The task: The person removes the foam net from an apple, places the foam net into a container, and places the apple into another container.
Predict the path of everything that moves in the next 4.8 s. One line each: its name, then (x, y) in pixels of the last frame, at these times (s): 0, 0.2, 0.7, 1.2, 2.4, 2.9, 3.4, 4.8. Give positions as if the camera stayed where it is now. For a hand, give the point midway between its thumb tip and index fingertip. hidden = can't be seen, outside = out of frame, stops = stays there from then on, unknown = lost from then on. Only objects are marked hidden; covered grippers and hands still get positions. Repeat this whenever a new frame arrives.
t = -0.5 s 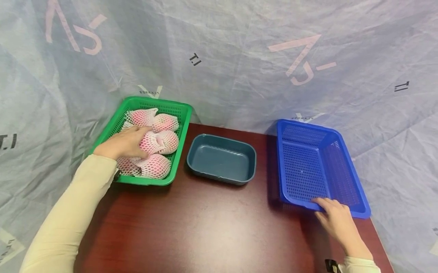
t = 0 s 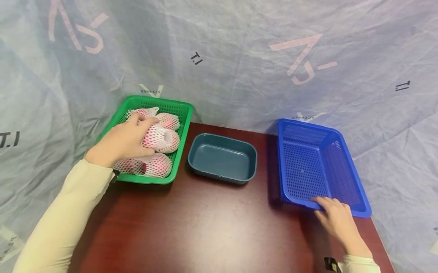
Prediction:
red apple: (152, 138) (164, 146) (197, 180) (215, 201) (214, 211) stops
white foam net: (157, 137) (169, 147) (202, 181) (219, 201) (218, 201) (220, 179) (225, 148) (224, 150)
left hand: (156, 136) (168, 145) (200, 179) (218, 201) (216, 191) (218, 171) (226, 140) (219, 207)

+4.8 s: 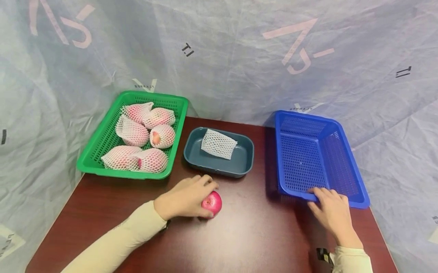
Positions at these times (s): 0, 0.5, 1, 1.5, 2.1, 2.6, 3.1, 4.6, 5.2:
red apple: (211, 203) (217, 201) (282, 171) (302, 173) (300, 181) (295, 178) stops
streaked red apple: (153, 161) (153, 161) (153, 161) (153, 161) (153, 161) (153, 161) (153, 161) (164, 147) (206, 193)
white foam net: (151, 161) (151, 161) (151, 161) (151, 161) (151, 161) (151, 161) (151, 161) (165, 147) (208, 193)
left hand: (215, 201) (223, 204) (286, 174) (305, 176) (302, 180) (253, 181) (225, 182) (166, 146) (210, 192)

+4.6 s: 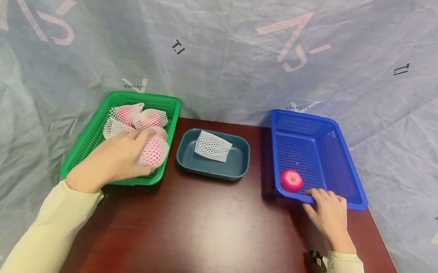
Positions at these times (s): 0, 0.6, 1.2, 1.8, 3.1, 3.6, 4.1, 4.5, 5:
streaked red apple: (153, 151) (199, 198) (203, 205) (201, 207) (206, 202) stops
white foam net: (154, 151) (201, 199) (205, 204) (203, 206) (210, 200) (246, 175) (242, 149) (225, 156) (221, 153)
left hand: (155, 150) (203, 197) (204, 201) (204, 194) (212, 189) (240, 165) (227, 142) (210, 160) (211, 158)

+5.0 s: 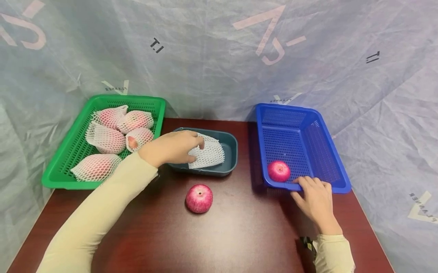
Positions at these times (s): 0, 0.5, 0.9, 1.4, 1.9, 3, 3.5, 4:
streaked red apple: (199, 199) (202, 200) (203, 202) (244, 171) (282, 146) (279, 149) stops
left hand: (199, 156) (205, 201) (207, 205) (250, 177) (288, 149) (252, 155) (191, 186) (163, 175)

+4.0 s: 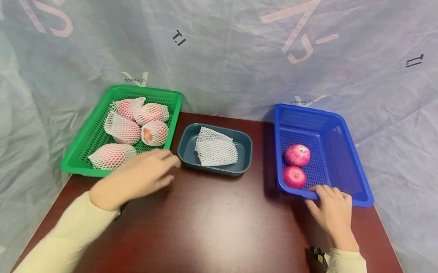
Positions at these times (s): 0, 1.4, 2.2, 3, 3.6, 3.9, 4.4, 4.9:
red-yellow apple: (113, 156) (114, 151) (158, 161) (206, 197) (207, 200) (204, 202) (206, 198) (206, 197)
white foam net: (112, 156) (117, 151) (162, 161) (207, 197) (208, 200) (206, 200) (209, 197) (209, 195)
left hand: (174, 172) (117, 150) (162, 160) (207, 196) (205, 196) (204, 195) (205, 191) (204, 186)

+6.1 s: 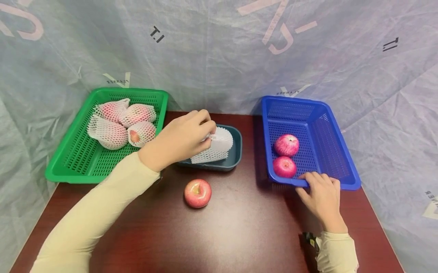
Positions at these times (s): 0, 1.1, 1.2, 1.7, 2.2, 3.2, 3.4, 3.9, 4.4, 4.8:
red-yellow apple: (198, 193) (198, 193) (198, 193) (198, 193) (202, 195) (243, 164) (268, 150) (313, 148) (304, 155) (305, 153)
white foam net: (220, 140) (227, 141) (229, 140) (242, 144) stops
left hand: (210, 133) (224, 152) (222, 151) (209, 176) (205, 198) (246, 166) (272, 152) (316, 149) (307, 157) (301, 157)

